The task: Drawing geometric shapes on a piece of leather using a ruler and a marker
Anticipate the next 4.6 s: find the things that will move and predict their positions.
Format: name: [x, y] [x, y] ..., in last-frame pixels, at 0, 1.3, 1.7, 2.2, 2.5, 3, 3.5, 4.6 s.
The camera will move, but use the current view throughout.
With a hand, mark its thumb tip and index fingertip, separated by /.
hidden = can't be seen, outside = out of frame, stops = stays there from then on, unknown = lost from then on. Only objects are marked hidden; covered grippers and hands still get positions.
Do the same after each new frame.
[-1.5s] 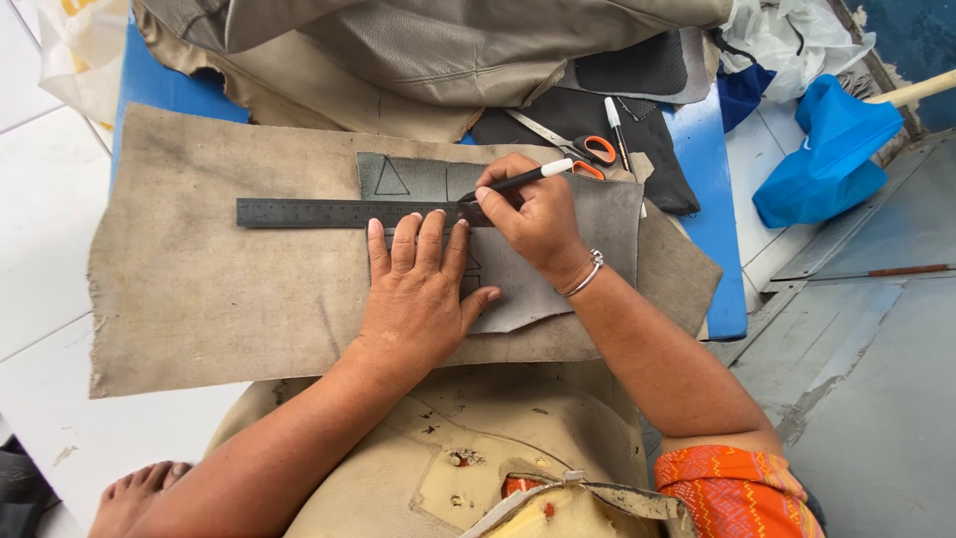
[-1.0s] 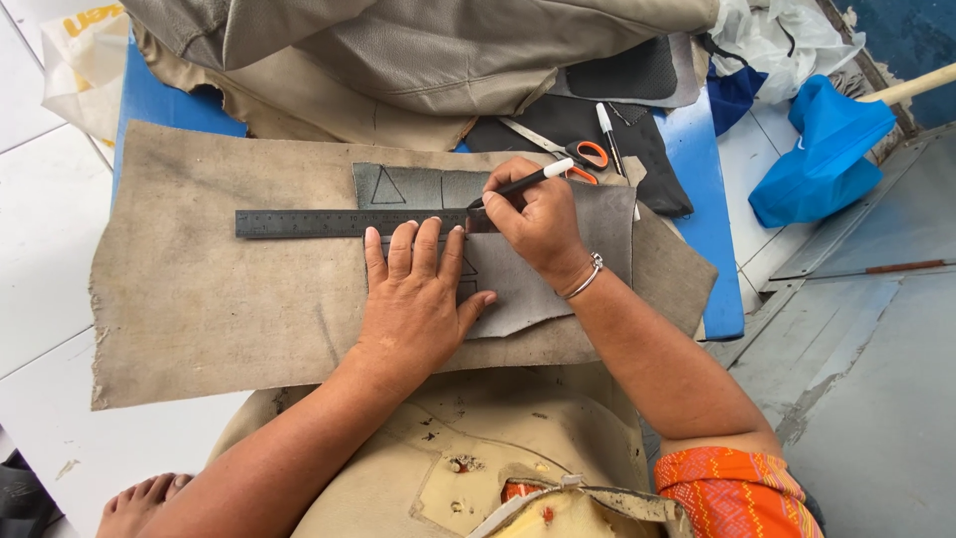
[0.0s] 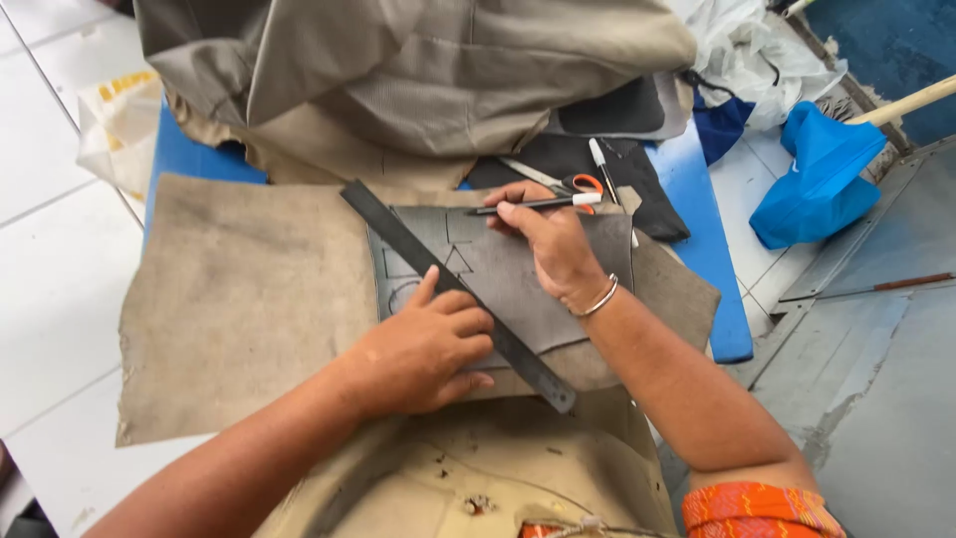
steel ruler: [456, 294] [465, 309] [464, 311] [464, 310] [465, 311] [464, 313] [464, 310] [447, 259]
black marker with white end: [533, 205] [526, 223] [521, 224] [519, 220] [519, 214] [514, 215] [519, 224] [561, 178]
left hand: [489, 387]/[490, 347] [471, 306]/[456, 232] [474, 305]/[457, 232] [472, 304]/[457, 233] [471, 306]/[457, 235] [473, 307]/[456, 234] [472, 305]/[456, 234] [413, 257]/[402, 241]
right hand: [498, 205]/[487, 196] [490, 228]/[489, 228] [485, 228]/[485, 228] [485, 224]/[486, 224] [489, 212]/[487, 210] [485, 212]/[485, 211] [481, 224]/[488, 229] [544, 176]/[530, 181]

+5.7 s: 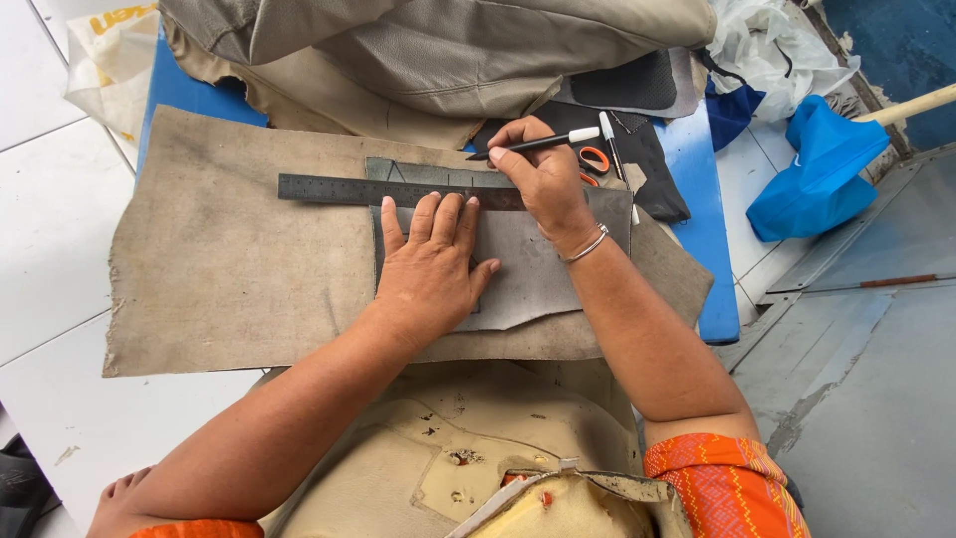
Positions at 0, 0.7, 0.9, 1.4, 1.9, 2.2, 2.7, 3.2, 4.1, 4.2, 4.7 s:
black marker with white end: [533, 145] [529, 158] [528, 159] [510, 160] [506, 161] [507, 162] [520, 159] [532, 153] stops
right hand: [493, 145]/[491, 140] [491, 162]/[488, 157] [491, 162]/[486, 155] [474, 167]/[472, 159] [472, 169]/[470, 162] [472, 169]/[472, 163] [487, 164]/[483, 160] [496, 163]/[493, 161] stops

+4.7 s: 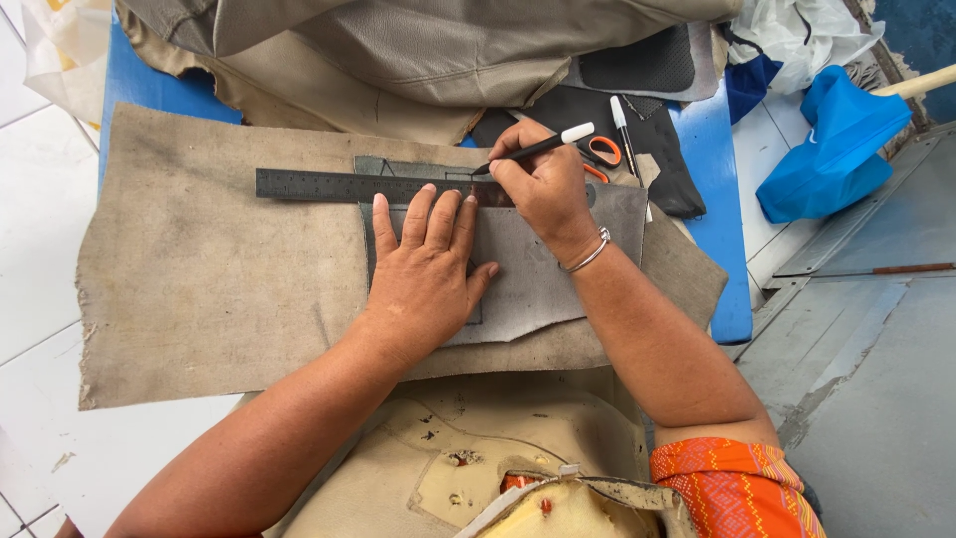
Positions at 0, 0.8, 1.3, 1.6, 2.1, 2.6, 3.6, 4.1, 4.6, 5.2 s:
steel ruler: [424, 190] [422, 191] [479, 189] [499, 181] [477, 191] [527, 185] stops
black marker with white end: [532, 151] [516, 213] [572, 252] [584, 262] [521, 292] [554, 303] [529, 311] [521, 314] [520, 313] [511, 322]
gray leather piece with drawn shapes: [497, 251] [497, 251] [496, 254] [478, 245] [454, 241] stops
left hand: [495, 269]/[469, 204] [466, 294]/[438, 240] [385, 236]/[370, 187] [350, 234]/[354, 194] [319, 226]/[321, 191] [423, 307]/[410, 231] [446, 324]/[442, 262] stops
right hand: [495, 159]/[491, 157] [498, 226]/[486, 177] [546, 252]/[542, 213] [553, 260]/[558, 225] [496, 287]/[498, 250] [530, 286]/[508, 248] [492, 292]/[490, 290] [485, 292]/[486, 292] [483, 291]/[484, 289] [473, 301]/[475, 298]

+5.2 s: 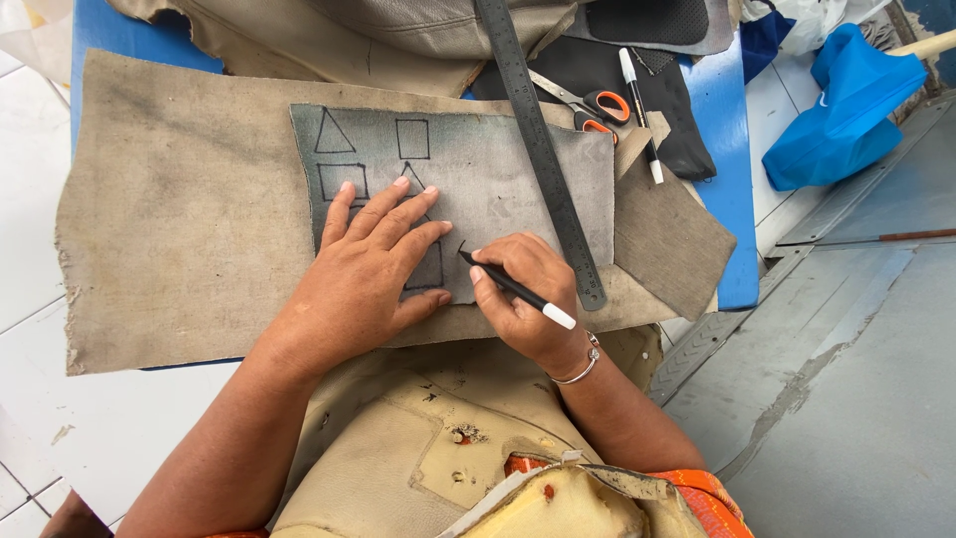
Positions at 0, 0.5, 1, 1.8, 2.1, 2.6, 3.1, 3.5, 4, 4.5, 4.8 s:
steel ruler: [536, 138] [536, 138] [536, 138] [536, 138] [545, 144] [545, 148] [428, 238] [435, 229] stops
black marker with white end: [517, 288] [524, 304] [533, 276] [540, 301] [563, 287] [582, 323] [548, 262] [535, 258] [536, 261] [550, 277] [549, 288]
left hand: [444, 297]/[443, 228] [444, 296]/[443, 227] [436, 269]/[437, 234] [462, 239]/[470, 222] [531, 158]/[566, 152] [512, 148]/[529, 170] [436, 235]/[451, 208] [443, 241]/[447, 183] [438, 243]/[445, 196] stops
right hand: [477, 266]/[478, 264] [482, 287]/[482, 287] [494, 258]/[492, 253] [502, 279]/[502, 284] [520, 267]/[521, 265] [522, 296]/[521, 284] [501, 256]/[501, 247] [487, 246]/[487, 242] [490, 248]/[488, 246] [504, 262]/[506, 264] [500, 274]/[503, 278]

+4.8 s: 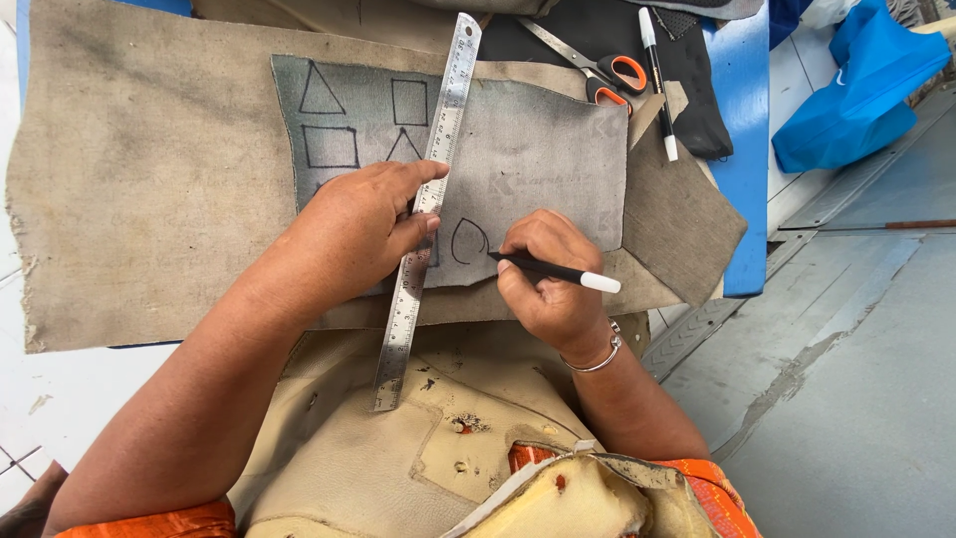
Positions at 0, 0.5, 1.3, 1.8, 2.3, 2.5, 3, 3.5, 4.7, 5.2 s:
steel ruler: [427, 206] [430, 206] [426, 204] [481, 100] [405, 220] [429, 220] [423, 223] stops
black marker with white end: [553, 271] [536, 279] [538, 240] [641, 295] [537, 242] [538, 236] [565, 187] [532, 184] [549, 186] [552, 184]
left hand: [433, 217]/[440, 166] [432, 218]/[439, 167] [429, 208]/[439, 163] [433, 168]/[452, 90] [413, 223]/[465, 171] [499, 298]/[487, 219] [508, 311]/[480, 229] [505, 310]/[478, 226] [515, 315]/[478, 224] [514, 312]/[478, 225]
right hand: [501, 254]/[504, 259] [484, 267]/[486, 269] [489, 226]/[486, 222] [604, 239]/[604, 204] [525, 222]/[501, 195] [517, 224]/[499, 198] [516, 174]/[497, 159] [485, 198]/[482, 196] [505, 199]/[502, 200] [511, 198]/[507, 198]

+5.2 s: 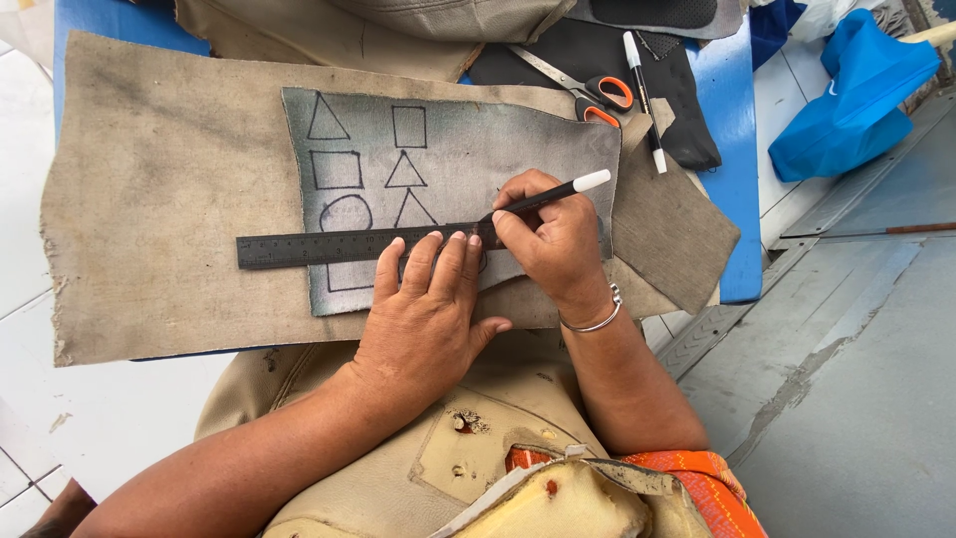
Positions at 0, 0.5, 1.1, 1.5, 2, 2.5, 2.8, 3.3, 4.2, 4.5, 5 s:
steel ruler: [421, 242] [421, 241] [439, 252] [427, 212] [435, 215] [436, 215] [433, 214] [433, 235] stops
black marker with white end: [542, 199] [588, 203] [560, 228] [556, 224] [542, 230] [534, 241] [526, 244] [530, 248] [523, 250] stops
left hand: [511, 322]/[474, 240] [495, 327]/[475, 270] [461, 289]/[438, 221] [447, 250]/[413, 193] [451, 274]/[436, 192] [447, 276]/[436, 195] [440, 284]/[431, 195] [441, 305]/[440, 219] [451, 286]/[436, 186] stops
right hand: [504, 213]/[500, 213] [537, 198]/[528, 182] [527, 210]/[509, 180] [524, 208]/[512, 177] [501, 216]/[499, 200] [492, 228]/[491, 211] [487, 232]/[486, 218] [489, 236]/[488, 226] [485, 236]/[485, 229] [482, 237]/[482, 232] [485, 228]/[491, 212]

